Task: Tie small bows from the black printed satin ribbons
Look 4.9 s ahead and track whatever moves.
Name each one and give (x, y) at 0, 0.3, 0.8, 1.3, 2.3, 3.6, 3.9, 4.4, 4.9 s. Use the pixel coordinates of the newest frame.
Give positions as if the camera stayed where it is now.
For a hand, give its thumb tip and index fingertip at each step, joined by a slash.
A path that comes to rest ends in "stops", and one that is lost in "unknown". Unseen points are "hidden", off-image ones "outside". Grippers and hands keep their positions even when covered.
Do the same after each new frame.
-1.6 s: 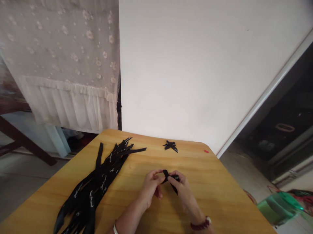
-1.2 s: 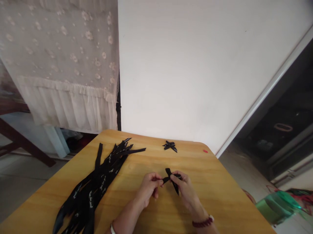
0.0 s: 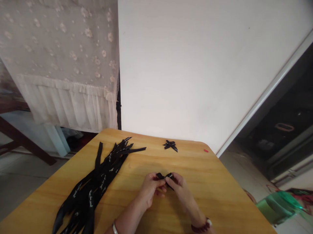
left hand: (167, 181)/(164, 181) (167, 179)/(164, 179) (165, 177)/(161, 179) (165, 177)/(162, 179) (165, 176)/(161, 179) (166, 180)/(163, 181) (167, 178)/(164, 181) (167, 178)/(164, 182) (159, 170)/(160, 173)

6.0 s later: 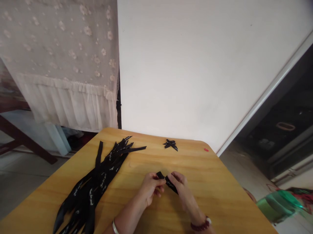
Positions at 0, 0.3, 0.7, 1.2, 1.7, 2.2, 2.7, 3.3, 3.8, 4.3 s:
black printed ribbon bow: (166, 179) (167, 177) (170, 173) (170, 173) (165, 176) (162, 173) (160, 171) (165, 178) (169, 189) (170, 187)
left hand: (166, 181)/(162, 180) (167, 179)/(164, 180) (164, 173)/(164, 176) (160, 171)/(158, 167) (166, 177)/(163, 176) (161, 173)/(158, 173) (159, 171)/(156, 169) (165, 177)/(164, 176) (171, 189)/(174, 188) (170, 185)/(171, 185)
right hand: (167, 174)/(172, 183) (167, 175)/(168, 180) (172, 172)/(171, 175) (172, 171)/(173, 176) (168, 173)/(168, 180) (167, 179)/(169, 181) (166, 181)/(164, 179) (173, 171)/(171, 173) (166, 178)/(167, 183) (167, 174)/(169, 181)

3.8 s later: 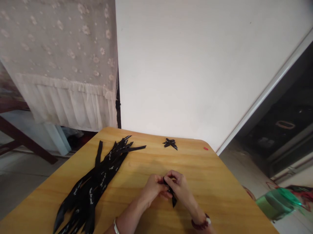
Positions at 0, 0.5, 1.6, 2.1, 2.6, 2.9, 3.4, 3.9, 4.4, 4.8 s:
black printed ribbon bow: (168, 187) (169, 186) (170, 191) (164, 176) (165, 176) (165, 177) (165, 176) (166, 176) (165, 175) (160, 171)
left hand: (171, 187)/(173, 186) (170, 184)/(170, 183) (170, 186)/(173, 187) (164, 174)/(161, 173) (165, 174)/(164, 174) (165, 174)/(164, 174) (161, 168)/(161, 173) (166, 178)/(163, 176) (164, 175)/(161, 175) (159, 171)/(156, 171)
right hand: (165, 176)/(167, 182) (167, 173)/(169, 180) (163, 176)/(165, 182) (173, 168)/(168, 175) (167, 172)/(170, 180) (168, 170)/(171, 180) (168, 174)/(169, 178) (167, 175)/(167, 178) (170, 170)/(170, 178) (166, 176)/(168, 182)

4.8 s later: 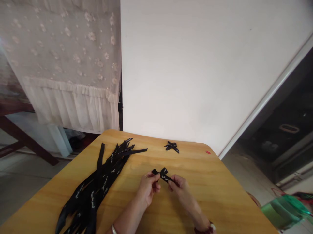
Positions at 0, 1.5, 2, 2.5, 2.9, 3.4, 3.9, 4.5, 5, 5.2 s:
black printed ribbon bow: (162, 175) (168, 182) (169, 180) (170, 178) (168, 179) (168, 182) (168, 180) (166, 179) (165, 179) (169, 184)
left hand: (161, 174)/(158, 175) (169, 181)/(167, 180) (169, 183)/(167, 182) (163, 174)/(161, 173) (168, 179)/(165, 180) (166, 176)/(162, 179) (168, 183)/(165, 179) (167, 181)/(163, 179) (166, 179)/(163, 177) (168, 181)/(167, 180)
right hand: (168, 180)/(170, 187) (168, 179)/(170, 185) (169, 178)/(170, 183) (171, 176)/(172, 180) (169, 180)/(168, 183) (168, 180)/(167, 184) (169, 179)/(169, 184) (168, 181)/(169, 185) (169, 179)/(170, 183) (176, 172)/(175, 179)

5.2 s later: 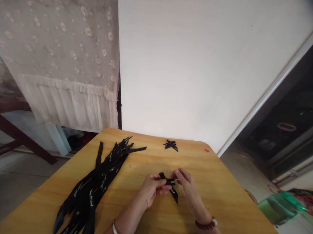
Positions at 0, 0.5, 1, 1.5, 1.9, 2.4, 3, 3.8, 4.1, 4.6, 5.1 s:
black printed ribbon bow: (168, 182) (172, 193) (171, 193) (170, 187) (164, 179) (166, 178) (164, 176) (164, 178) (163, 178) (166, 177) (164, 174)
left hand: (167, 179)/(166, 178) (172, 189)/(174, 190) (173, 189)/(174, 189) (171, 184)/(172, 183) (164, 174)/(162, 174) (166, 176)/(162, 177) (164, 177)/(161, 175) (162, 171)/(163, 175) (162, 171)/(162, 174) (167, 176)/(165, 176) (165, 176)/(162, 176)
right hand: (175, 170)/(174, 177) (167, 178)/(169, 184) (167, 178)/(168, 182) (169, 172)/(169, 179) (167, 174)/(169, 182) (169, 175)/(172, 182) (168, 174)/(169, 177) (167, 174)/(170, 181) (167, 174)/(171, 181) (168, 173)/(171, 180) (166, 178)/(167, 181)

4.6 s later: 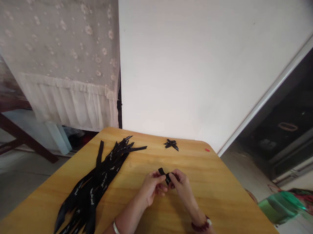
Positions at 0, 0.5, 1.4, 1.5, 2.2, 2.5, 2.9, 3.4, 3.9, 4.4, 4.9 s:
black printed ribbon bow: (166, 176) (164, 174) (166, 177) (166, 177) (167, 179) (167, 178) (168, 178) (168, 177) (170, 174) (174, 173) (168, 175)
left hand: (167, 175)/(165, 175) (165, 175)/(162, 175) (167, 178)/(166, 176) (166, 177)/(165, 175) (168, 178)/(167, 177) (168, 177)/(166, 177) (168, 176)/(165, 176) (169, 178)/(166, 180) (164, 173)/(163, 176) (159, 170)/(158, 170) (168, 178)/(166, 174)
right hand: (169, 172)/(171, 179) (166, 177)/(168, 180) (169, 175)/(172, 181) (168, 175)/(171, 181) (168, 175)/(170, 182) (169, 174)/(171, 182) (168, 175)/(169, 179) (167, 175)/(168, 179) (172, 172)/(173, 176) (176, 171)/(176, 173) (168, 176)/(169, 179)

